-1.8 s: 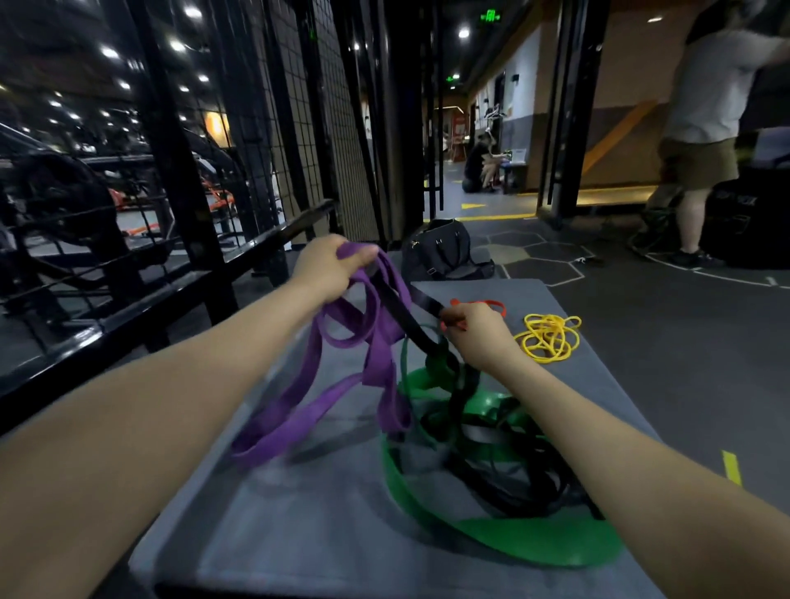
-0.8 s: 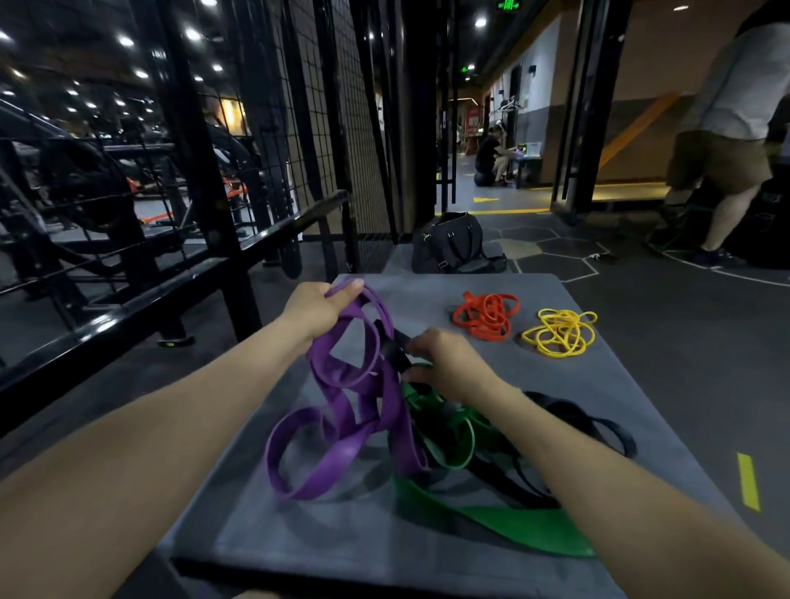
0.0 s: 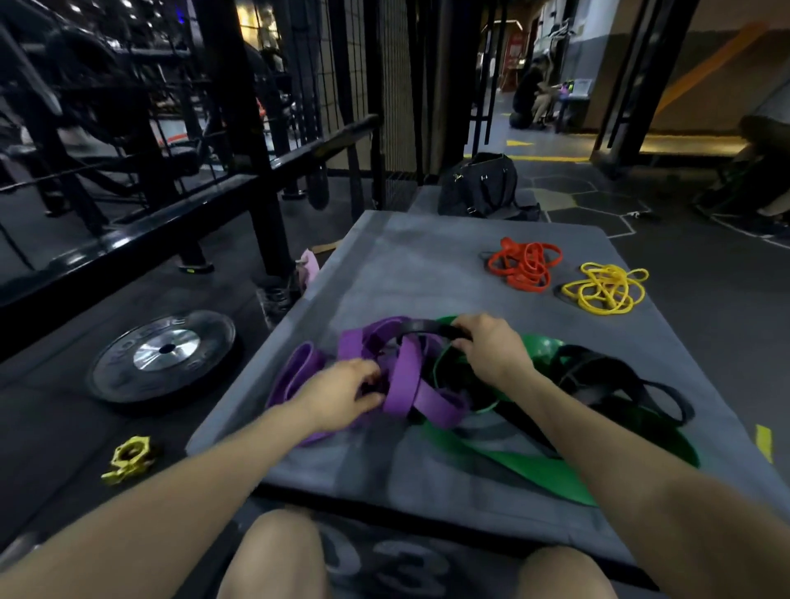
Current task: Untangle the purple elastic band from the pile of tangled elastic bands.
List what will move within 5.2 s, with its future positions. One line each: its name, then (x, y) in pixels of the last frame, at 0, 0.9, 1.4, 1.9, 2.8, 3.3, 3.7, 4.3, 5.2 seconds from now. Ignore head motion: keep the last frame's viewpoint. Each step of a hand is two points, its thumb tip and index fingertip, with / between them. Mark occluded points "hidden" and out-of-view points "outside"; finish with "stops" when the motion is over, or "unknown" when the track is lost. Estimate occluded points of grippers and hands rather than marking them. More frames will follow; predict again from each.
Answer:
purple elastic band: (377, 371) (369, 355) (363, 362) (376, 383) (366, 367) (345, 368) (360, 389) (354, 359) (339, 375)
black elastic band: (592, 389) (595, 399) (595, 399) (592, 399) (599, 394) (598, 394) (604, 398) (607, 398) (590, 403)
left hand: (381, 394)/(374, 378) (393, 386)/(390, 387) (299, 346)/(297, 336) (376, 333)/(393, 309) (392, 221)/(384, 251) (326, 286)/(292, 308) (427, 359)/(422, 353) (379, 225)/(389, 241) (331, 411)/(324, 362)
right hand: (455, 338)/(452, 323) (394, 371)/(413, 361) (452, 376)/(460, 360) (453, 363)/(445, 346) (434, 372)/(430, 350) (455, 372)/(449, 358) (447, 398)/(439, 377) (450, 373)/(444, 360) (423, 372)/(425, 350)

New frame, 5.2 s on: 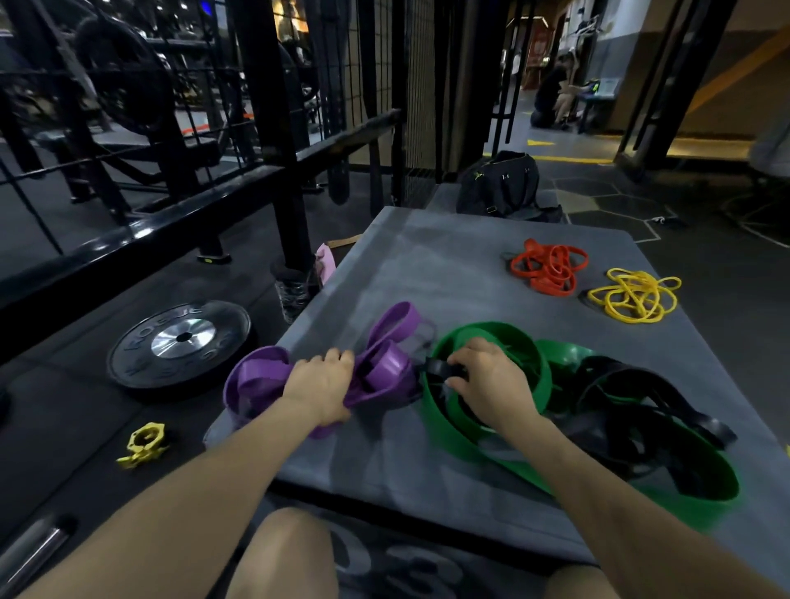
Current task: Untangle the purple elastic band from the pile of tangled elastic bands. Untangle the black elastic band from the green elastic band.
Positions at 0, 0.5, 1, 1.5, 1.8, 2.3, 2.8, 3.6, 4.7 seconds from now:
purple elastic band: (358, 374) (373, 300) (449, 195) (440, 273) stops
black elastic band: (623, 417) (626, 393) (626, 393) (626, 393) (626, 393) (626, 393) (633, 421) (546, 387) (579, 419)
green elastic band: (543, 414) (543, 414) (543, 414) (543, 414) (543, 414) (531, 409) (534, 416) (460, 403) (460, 403)
left hand: (349, 410)/(343, 359) (354, 287)/(360, 270) (430, 161)/(438, 156) (427, 288)/(430, 246) (446, 278)/(447, 254) (497, 380)/(485, 363) (497, 402)/(485, 374) (359, 330)/(355, 327) (367, 340)/(359, 343)
right hand: (446, 375)/(448, 353) (443, 314)/(452, 296) (474, 209)/(485, 189) (466, 285)/(471, 266) (484, 288)/(492, 276) (524, 365)/(533, 345) (505, 406)/(524, 361) (550, 365)/(537, 340) (451, 374)/(445, 368)

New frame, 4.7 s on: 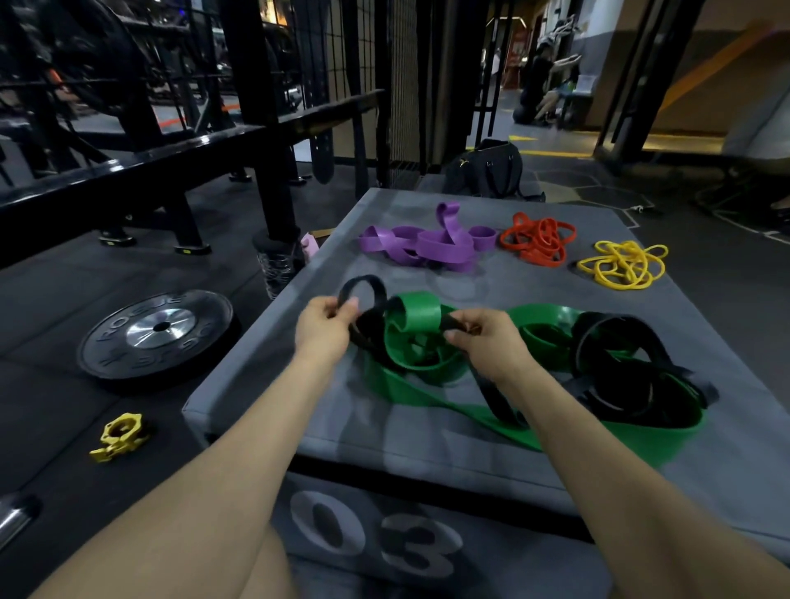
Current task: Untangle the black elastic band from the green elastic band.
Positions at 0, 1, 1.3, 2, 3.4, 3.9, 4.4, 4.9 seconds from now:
black elastic band: (580, 364) (589, 352) (593, 352) (595, 358) (587, 356) (585, 365) (552, 347) (505, 337)
green elastic band: (444, 364) (426, 348) (428, 354) (406, 353) (454, 351) (418, 322) (381, 267) (377, 266)
left hand: (357, 300)/(349, 306) (367, 285)/(353, 280) (320, 293)/(314, 295) (332, 288)/(329, 283) (438, 343)/(436, 334) (404, 231)/(418, 245) (320, 122)/(343, 133) (375, 131)/(359, 141)
right hand: (445, 333)/(439, 325) (512, 282)/(504, 286) (587, 307)/(585, 306) (397, 319)/(399, 303) (447, 290)/(457, 301) (458, 295)/(450, 282) (585, 273)/(572, 280) (519, 170)/(558, 172)

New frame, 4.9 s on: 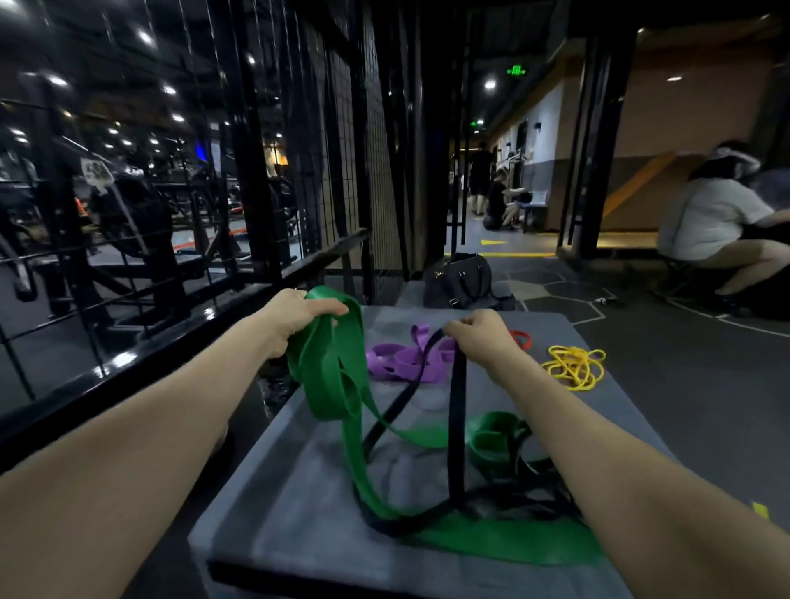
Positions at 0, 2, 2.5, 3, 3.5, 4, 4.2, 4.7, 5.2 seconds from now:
black elastic band: (459, 451) (456, 476) (425, 521) (429, 521) (419, 522) (433, 512) (452, 516) (530, 487) (551, 470)
green elastic band: (352, 408) (463, 400) (432, 435) (435, 439) (445, 444) (450, 419) (452, 430) (464, 449) (464, 449)
left hand: (349, 313)/(339, 319) (341, 348)/(344, 351) (353, 407)/(337, 423) (353, 439)/(357, 441) (352, 460)/(351, 460) (369, 435)/(359, 433) (384, 440)/(375, 417) (497, 467)/(493, 436) (555, 436)/(539, 426)
right hand: (448, 330)/(468, 336) (469, 291)/(469, 281) (451, 393)/(457, 381) (412, 479)/(418, 478) (409, 478)/(414, 471) (461, 390)/(478, 398) (463, 394)/(484, 403) (537, 437)/(553, 419) (570, 436)/(574, 420)

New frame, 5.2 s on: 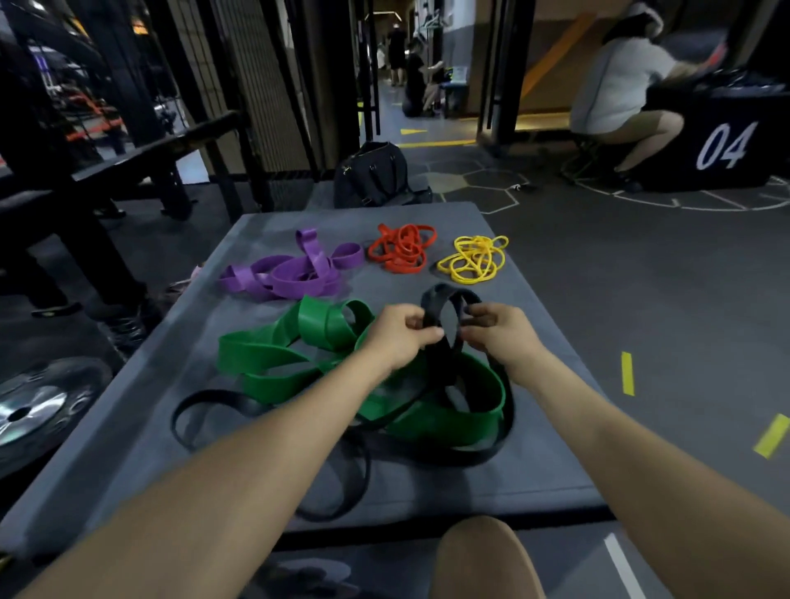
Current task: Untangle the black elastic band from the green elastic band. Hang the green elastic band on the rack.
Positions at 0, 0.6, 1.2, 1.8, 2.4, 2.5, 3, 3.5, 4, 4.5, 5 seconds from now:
black elastic band: (438, 371) (499, 369) (408, 438) (413, 456) (447, 352) (474, 295) (492, 250) (453, 303) (442, 304) (451, 298) (451, 298)
green elastic band: (333, 358) (333, 358) (333, 358) (333, 358) (333, 358) (333, 358) (333, 358) (333, 358) (356, 370) (318, 357) (323, 350)
left hand: (441, 336)/(427, 327) (469, 342)/(470, 331) (316, 455)/(324, 435) (337, 496)/(333, 459) (414, 338)/(416, 336) (452, 264)/(461, 258) (477, 228)/(475, 223) (440, 300)/(408, 282) (371, 316)/(370, 302) (263, 337)/(263, 324) (322, 307)/(309, 318)
right hand: (457, 333)/(464, 314) (513, 295)/(532, 303) (427, 423)/(448, 408) (456, 442)/(475, 415) (525, 352)/(535, 318) (546, 295)/(553, 263) (536, 220)/(528, 201) (485, 297)/(470, 276) (449, 305)/(445, 289) (356, 331)/(362, 320) (338, 320)/(347, 320)

